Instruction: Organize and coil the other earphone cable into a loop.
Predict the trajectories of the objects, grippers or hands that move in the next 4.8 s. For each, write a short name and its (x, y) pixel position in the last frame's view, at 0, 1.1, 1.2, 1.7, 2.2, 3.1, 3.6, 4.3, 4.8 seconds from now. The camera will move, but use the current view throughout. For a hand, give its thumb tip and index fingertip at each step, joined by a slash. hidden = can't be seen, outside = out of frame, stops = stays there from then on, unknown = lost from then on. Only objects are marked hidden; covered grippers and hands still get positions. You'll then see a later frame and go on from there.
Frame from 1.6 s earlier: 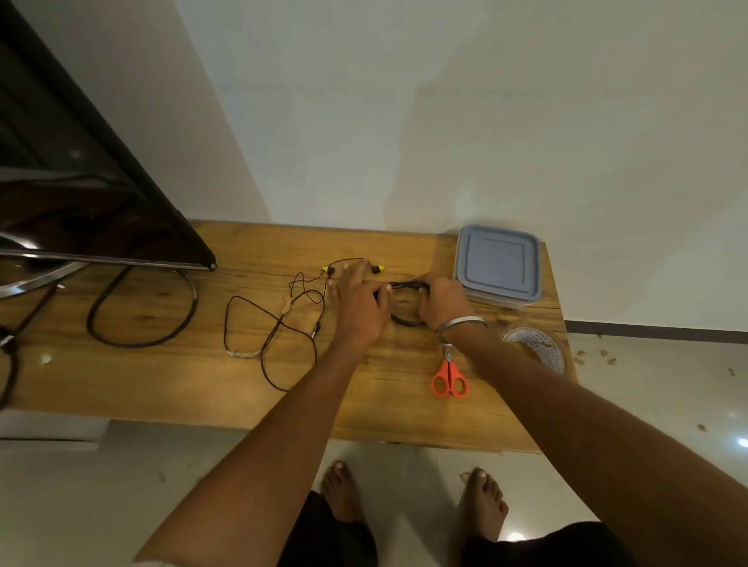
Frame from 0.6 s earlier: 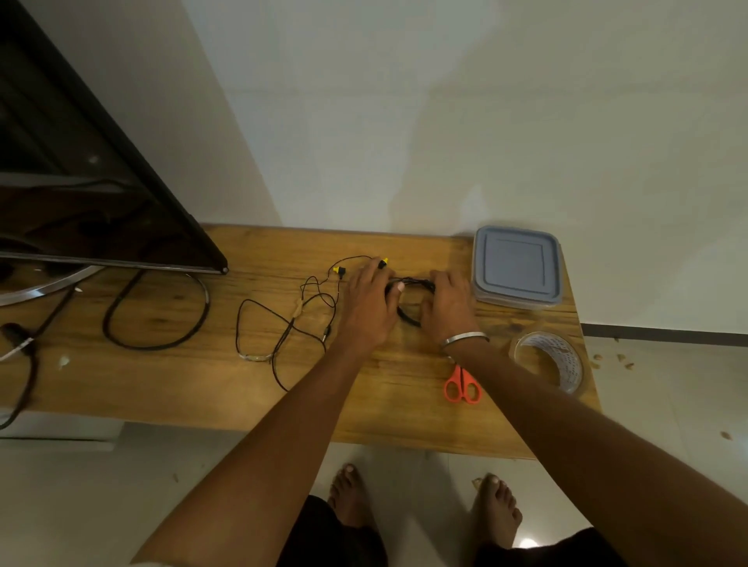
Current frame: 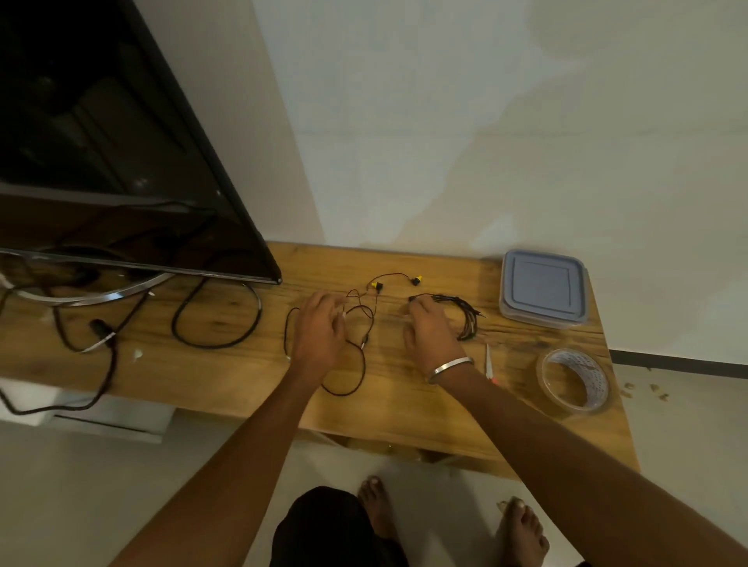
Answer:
black earphones with yellow earbuds: (353, 327) (343, 329) (353, 325) (381, 419) (361, 480) (352, 430) (351, 393) (357, 435) (376, 451)
left hand: (338, 315)/(346, 302) (338, 343)/(346, 334) (349, 329)/(358, 327) (383, 359)/(396, 380) (373, 379)/(391, 384) (350, 425)/(366, 390) (368, 431)/(386, 418) (431, 411)/(438, 407) (435, 394)/(441, 397)
right hand: (411, 328)/(403, 314) (373, 320)/(371, 314) (377, 319)/(374, 313) (410, 377)/(405, 354) (371, 412)/(375, 400) (450, 420)/(436, 412) (416, 442)/(405, 432) (446, 424)/(439, 425) (478, 410)/(456, 382)

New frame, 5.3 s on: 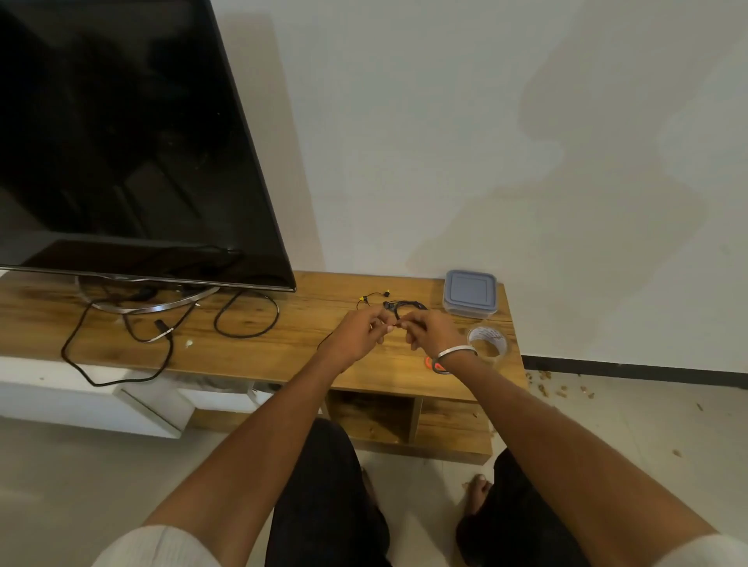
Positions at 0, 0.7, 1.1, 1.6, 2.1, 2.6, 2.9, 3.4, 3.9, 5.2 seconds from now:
black earphones with yellow earbuds: (392, 325) (395, 323) (398, 329) (386, 331) (394, 320) (389, 313) (393, 317) (396, 309) (393, 316) (392, 317)
left hand: (391, 326)/(391, 326) (394, 322)/(392, 329) (400, 327)/(400, 337) (389, 328)/(391, 336) (388, 315)/(390, 324) (382, 320)/(384, 327) (387, 318)/(391, 325) stops
right hand: (407, 321)/(399, 325) (415, 320)/(407, 325) (404, 334)/(398, 334) (393, 335)/(386, 327) (420, 319)/(410, 318) (421, 300)/(411, 302) (401, 319)/(397, 308) (417, 305)/(410, 306) (403, 310)/(400, 316) (399, 319)/(394, 318)

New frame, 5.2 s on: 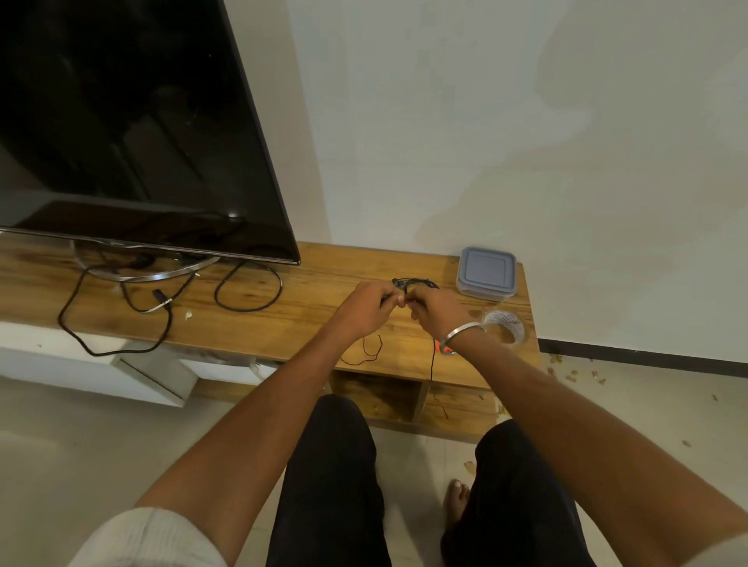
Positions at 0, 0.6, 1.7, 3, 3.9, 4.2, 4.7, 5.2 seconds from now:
left hand: (399, 295)/(402, 305) (405, 294)/(409, 303) (407, 291)/(408, 301) (390, 293)/(391, 304) (384, 295)/(385, 301) (391, 302)/(394, 310) (390, 298)/(391, 311) (378, 302)/(380, 317)
right hand: (411, 301)/(405, 300) (433, 294)/(425, 289) (414, 292)/(411, 295) (421, 293)/(409, 285) (427, 288)/(421, 290) (395, 315)/(391, 302) (410, 300)/(403, 293) (411, 291)/(402, 296)

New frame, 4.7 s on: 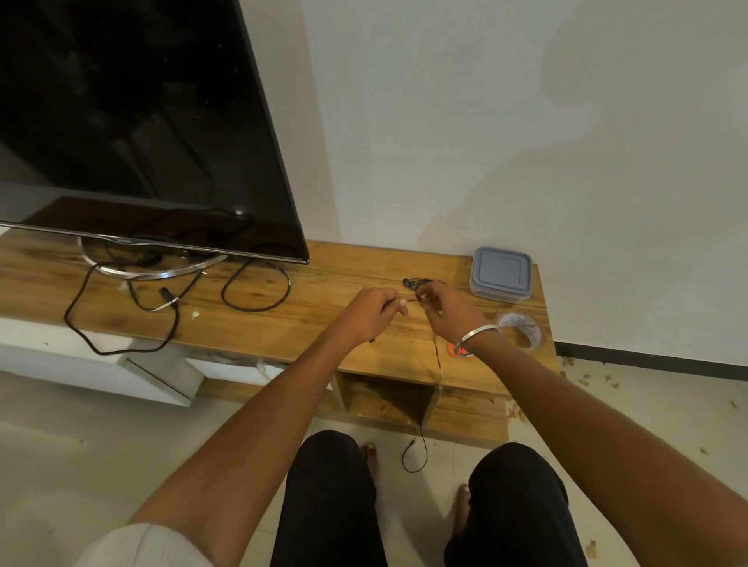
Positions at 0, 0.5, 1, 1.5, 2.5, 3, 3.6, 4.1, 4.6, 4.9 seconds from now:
black earphones with yellow earbuds: (415, 302) (405, 297) (416, 301) (408, 306) (395, 327) (404, 320) (399, 318) (397, 308) (393, 320) (397, 322)
left hand: (403, 299)/(405, 313) (391, 303)/(393, 319) (402, 308)/(405, 329) (407, 280)/(422, 290) (396, 308)/(402, 313) (402, 322)/(408, 332) (406, 300)/(418, 312) (399, 276)/(418, 280) (399, 310)/(411, 310) (396, 326)/(406, 331)
right hand: (424, 301)/(417, 294) (425, 292)/(416, 297) (445, 293)/(435, 295) (411, 321)/(402, 330) (403, 333)/(400, 335) (411, 318)/(410, 319) (427, 306)/(415, 304) (400, 329)/(388, 337) (401, 328)/(395, 346) (413, 315)/(408, 328)

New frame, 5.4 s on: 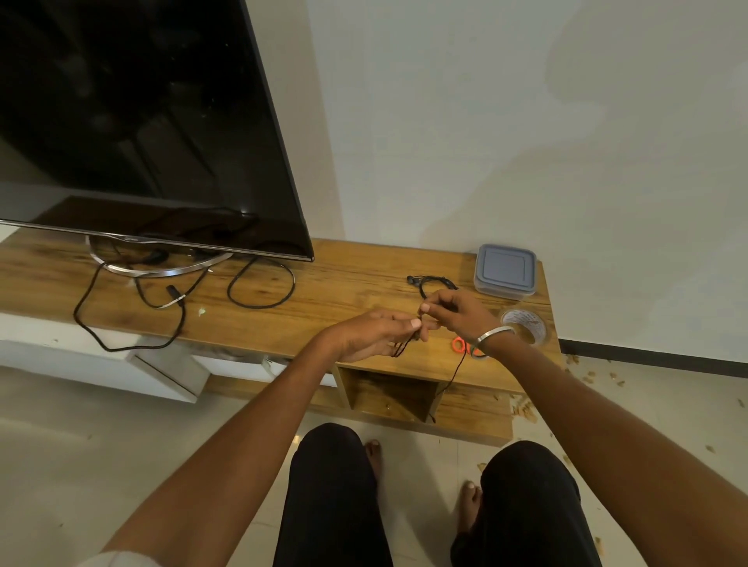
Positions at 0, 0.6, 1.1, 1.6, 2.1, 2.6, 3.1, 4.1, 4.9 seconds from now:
black earphones with yellow earbuds: (407, 336) (409, 324) (400, 313) (399, 326) (399, 346) (404, 330) (391, 317) (384, 354) (391, 341)
left hand: (421, 327)/(427, 342) (415, 296)/(429, 306) (407, 288)/(421, 299) (399, 325)/(408, 332) (414, 332)/(418, 348) (410, 302)/(416, 314) (402, 295)/(413, 308) (403, 333)/(393, 350) (391, 309)/(381, 325)
right hand: (424, 306)/(422, 312) (418, 326)/(410, 336) (401, 333)/(395, 345) (411, 326)/(407, 339) (417, 316)/(417, 325) (426, 327)/(404, 316) (397, 340)/(390, 352) (411, 324)/(408, 328) (408, 318)/(402, 329)

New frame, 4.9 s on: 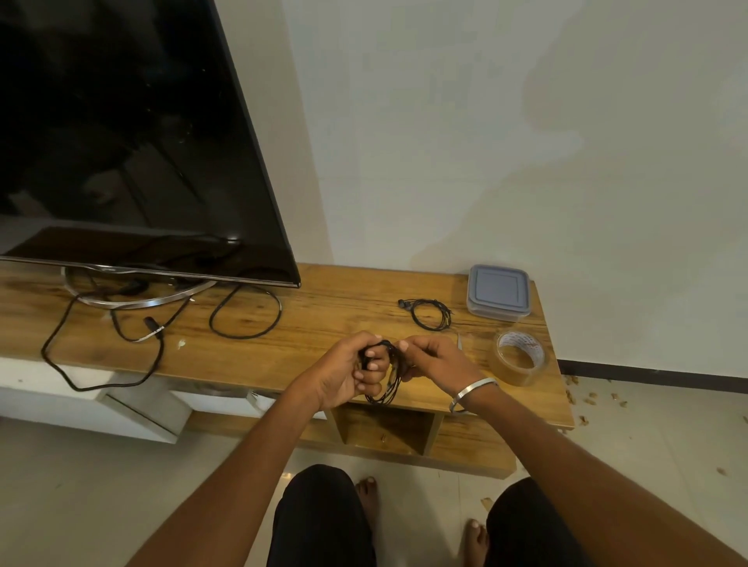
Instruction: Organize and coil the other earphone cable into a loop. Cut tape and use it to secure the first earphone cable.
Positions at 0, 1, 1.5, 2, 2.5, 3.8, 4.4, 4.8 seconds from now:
black earphones with yellow earbuds: (382, 372) (388, 356) (379, 333) (366, 319) (360, 316) stops
plastic container with blue-grey lid: (498, 291) (498, 291) (498, 291) (498, 291) (498, 291) (498, 290) (490, 284) (464, 287)
left hand: (380, 338)/(370, 356) (376, 325)/(384, 339) (374, 316)/(366, 319) (360, 305)/(356, 309) (352, 302)/(351, 297) (463, 295)/(463, 292) (454, 301)/(455, 294) (437, 310)/(433, 299)
right hand: (399, 346)/(393, 358) (397, 338)/(395, 349) (389, 316)/(384, 319) (375, 304)/(372, 303) (367, 304)/(368, 301) (525, 298)/(531, 296) (522, 294)/(522, 290) (501, 296)/(498, 289)

